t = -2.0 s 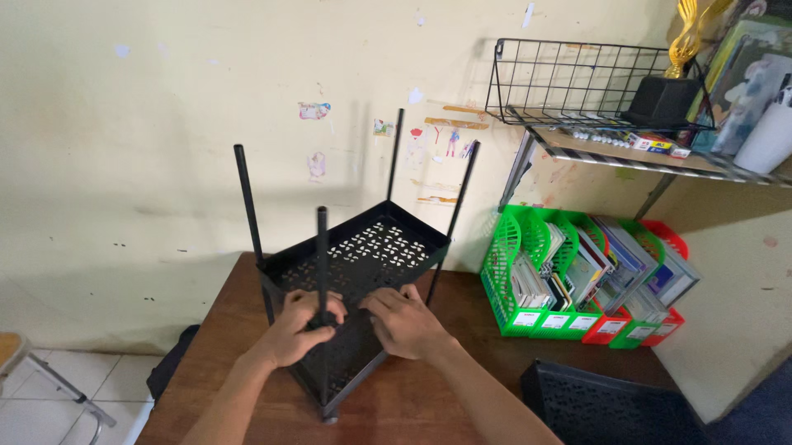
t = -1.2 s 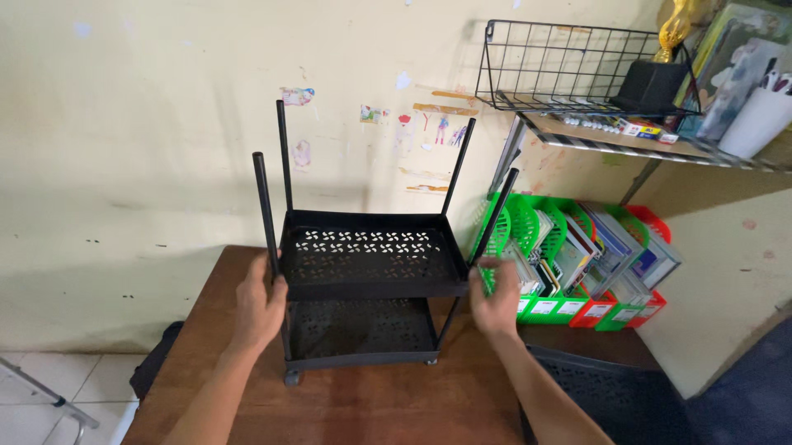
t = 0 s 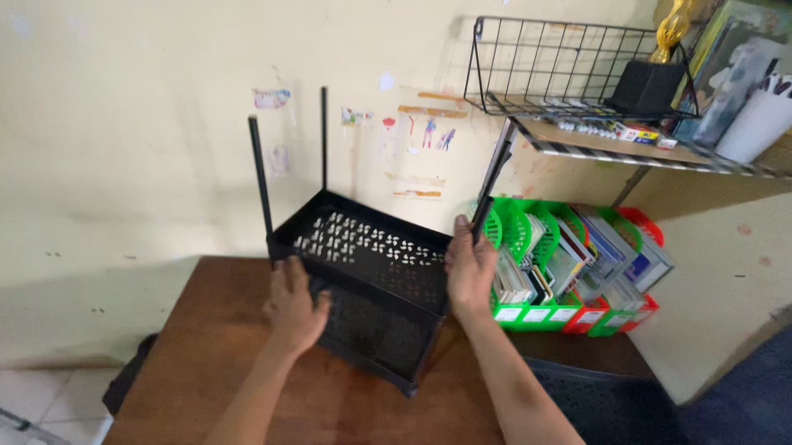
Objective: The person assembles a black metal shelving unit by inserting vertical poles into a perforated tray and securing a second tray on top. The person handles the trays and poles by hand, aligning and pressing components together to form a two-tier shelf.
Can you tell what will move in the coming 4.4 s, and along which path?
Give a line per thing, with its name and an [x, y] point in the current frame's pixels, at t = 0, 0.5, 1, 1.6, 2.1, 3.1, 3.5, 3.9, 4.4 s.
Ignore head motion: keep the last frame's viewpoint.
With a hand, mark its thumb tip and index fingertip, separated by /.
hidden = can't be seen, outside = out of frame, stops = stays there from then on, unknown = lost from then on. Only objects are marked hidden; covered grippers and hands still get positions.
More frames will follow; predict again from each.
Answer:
black wheeled two-tier rack with upright poles: [365, 274] [377, 286] [364, 281] [352, 287] [339, 287] [348, 287] [348, 283] [363, 267] [408, 288]
left hand: [327, 293]/[294, 258] [343, 261]/[351, 245] [287, 250]/[307, 274] [281, 248]/[283, 242] [261, 263]/[260, 245] [205, 231]/[236, 262] [208, 231]/[241, 260] [273, 253]/[263, 238] [377, 283]/[380, 249]
right hand: [462, 223]/[460, 248] [458, 253]/[480, 239] [436, 229]/[439, 263] [411, 239]/[407, 258] [435, 255]/[445, 236] [464, 228]/[458, 251] [461, 224]/[469, 252] [465, 223]/[460, 247] [373, 250]/[377, 248]

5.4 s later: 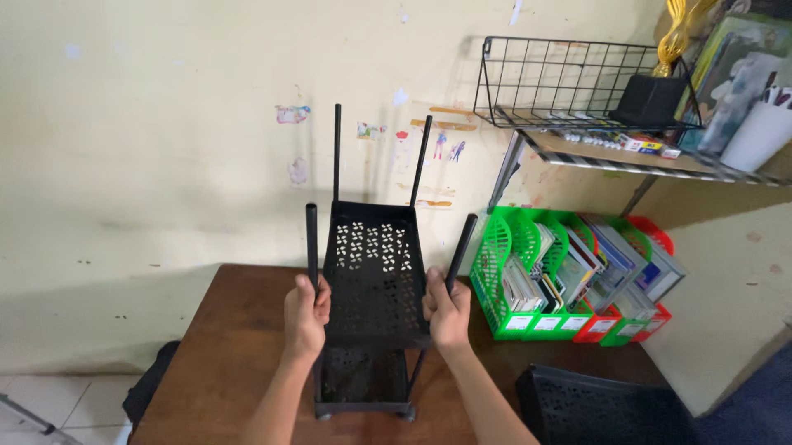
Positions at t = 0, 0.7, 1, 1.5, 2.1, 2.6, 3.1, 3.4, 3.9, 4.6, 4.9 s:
black wheeled two-tier rack with upright poles: [374, 294] [365, 286] [363, 297] [374, 298] [369, 309] [364, 310] [356, 307] stops
black perforated tray: [600, 408] [600, 408] [600, 408] [600, 408] [600, 408] [600, 408] [600, 408] [600, 408] [600, 408] [600, 408] outside
left hand: [298, 275]/[321, 303] [301, 289]/[298, 265] [296, 286]/[316, 282] [253, 238]/[278, 270] [244, 251]/[272, 281] [292, 317]/[255, 297] [389, 422]/[378, 387] outside/[503, 435] outside/[561, 438] outside/[565, 443] outside/[550, 423]
right hand: [437, 272]/[441, 299] [365, 326]/[369, 305] [428, 296]/[431, 285] [490, 238]/[485, 261] [481, 256]/[481, 277] [464, 299]/[490, 284] [489, 416]/[504, 382] outside outside outside outside

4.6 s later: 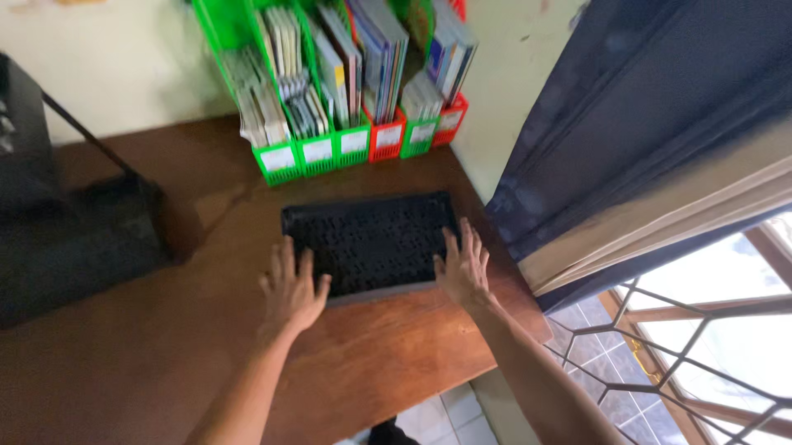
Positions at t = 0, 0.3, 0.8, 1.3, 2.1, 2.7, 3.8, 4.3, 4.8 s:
black perforated tray: [371, 245] [374, 237] [369, 230] [296, 203] hidden hidden hidden hidden hidden
left hand: [326, 277]/[307, 250] [310, 277]/[284, 238] [277, 269]/[259, 237] [184, 246]/[156, 206] unknown
right hand: [436, 258]/[447, 229] [439, 253]/[449, 223] [468, 240]/[458, 203] [438, 215]/[429, 171] outside unknown

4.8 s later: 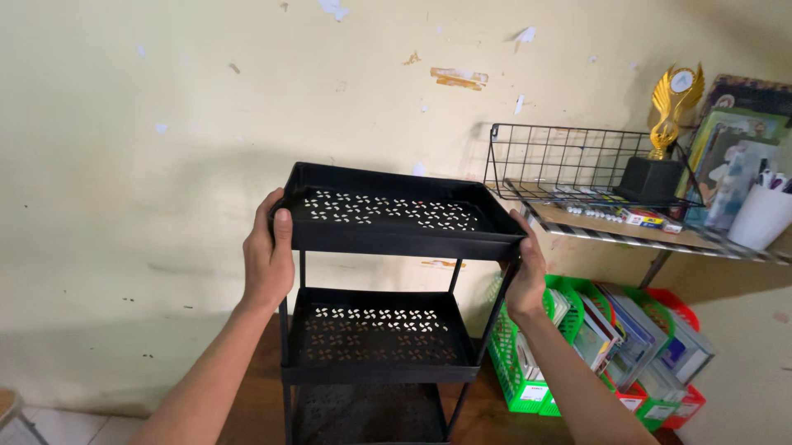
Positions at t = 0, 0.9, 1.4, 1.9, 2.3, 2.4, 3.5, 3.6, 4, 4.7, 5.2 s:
black wheeled two-tier rack with upright poles: [379, 344] [366, 337] [362, 343] [356, 346] [356, 343] [357, 346] [355, 344] stops
left hand: [283, 210]/[281, 190] [429, 281]/[427, 240] [441, 276]/[446, 257] [433, 285]/[443, 267] [441, 312]/[441, 267] [439, 306]/[441, 265] [444, 283]/[437, 270] [442, 285]/[437, 271] [438, 282]/[429, 267] stops
right hand: [532, 239]/[513, 212] [467, 301]/[481, 267] [437, 306]/[425, 298] [436, 307]/[412, 307] [431, 327]/[420, 307] [428, 322]/[418, 314] [426, 327]/[393, 342] [427, 326]/[394, 348] [424, 317]/[404, 349] [419, 338]/[399, 375] [413, 355]/[387, 384]

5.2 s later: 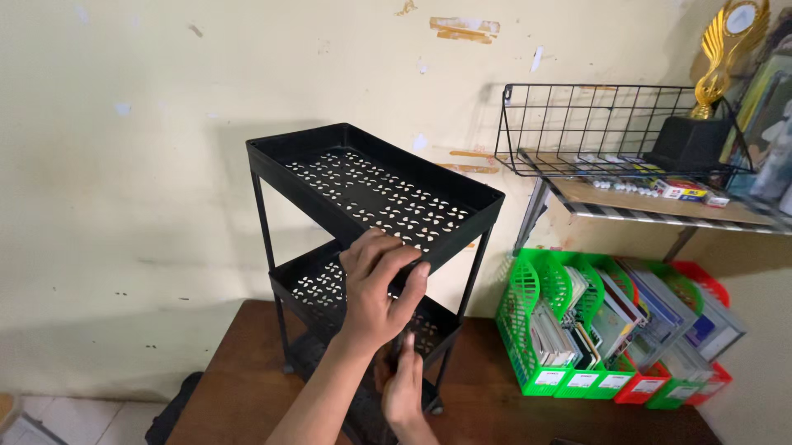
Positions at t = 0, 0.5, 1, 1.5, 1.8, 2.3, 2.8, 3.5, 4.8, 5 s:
black wheeled two-tier rack with upright poles: [359, 315] [355, 314] [332, 310] [331, 332] [331, 337] [335, 335] [340, 330] [350, 315] [334, 353] [337, 353]
black perforated tray: [374, 194] [350, 179] [321, 178] [321, 183] [320, 187] [331, 185] [337, 189] [339, 179] [310, 195] [301, 202]
left hand: [427, 269]/[418, 256] [356, 245]/[355, 237] [229, 218]/[241, 216] [381, 247]/[364, 219] [374, 245]/[356, 230] [361, 244]/[347, 233] [349, 268]/[324, 246] [255, 260]/[224, 232] [412, 236]/[397, 218] [392, 255]/[376, 243]
right hand: [414, 339]/[387, 370] [394, 334]/[393, 332] [417, 233]/[381, 247] [370, 252]/[356, 264] [376, 251]/[358, 267] [362, 268]/[344, 281] [361, 282]/[347, 286] [460, 241]/[447, 230] [404, 268]/[377, 261] [412, 257]/[384, 267]

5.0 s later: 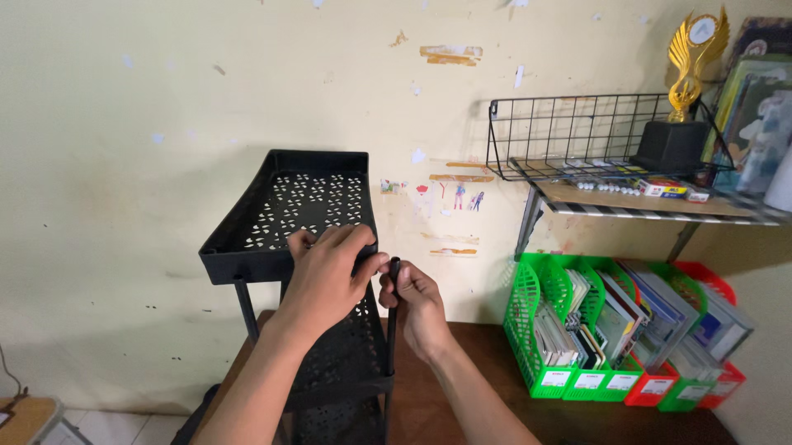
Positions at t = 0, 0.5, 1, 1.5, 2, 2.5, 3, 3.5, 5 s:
black wheeled two-tier rack with upright poles: [337, 351] [337, 343] [349, 335] [381, 331] [402, 331] [404, 326] [405, 327] [396, 323] [397, 323]
black perforated tray: [301, 213] [311, 207] [345, 209] [395, 212] [414, 205] [414, 205] [416, 208] [412, 207] [408, 205]
left hand: [383, 258]/[369, 248] [346, 266]/[334, 239] [283, 266]/[272, 226] [393, 298]/[382, 241] [440, 268]/[440, 244] [449, 275]/[453, 248] [452, 275]/[458, 250] [461, 273]/[471, 247] [458, 275]/[464, 250]
right hand: [404, 261]/[380, 271] [419, 267]/[401, 272] [414, 288]/[413, 283] [430, 318]/[414, 303] [459, 321]/[446, 288] [454, 319]/[438, 286] [461, 320]/[445, 291] [464, 309]/[447, 296] [481, 296]/[461, 292]

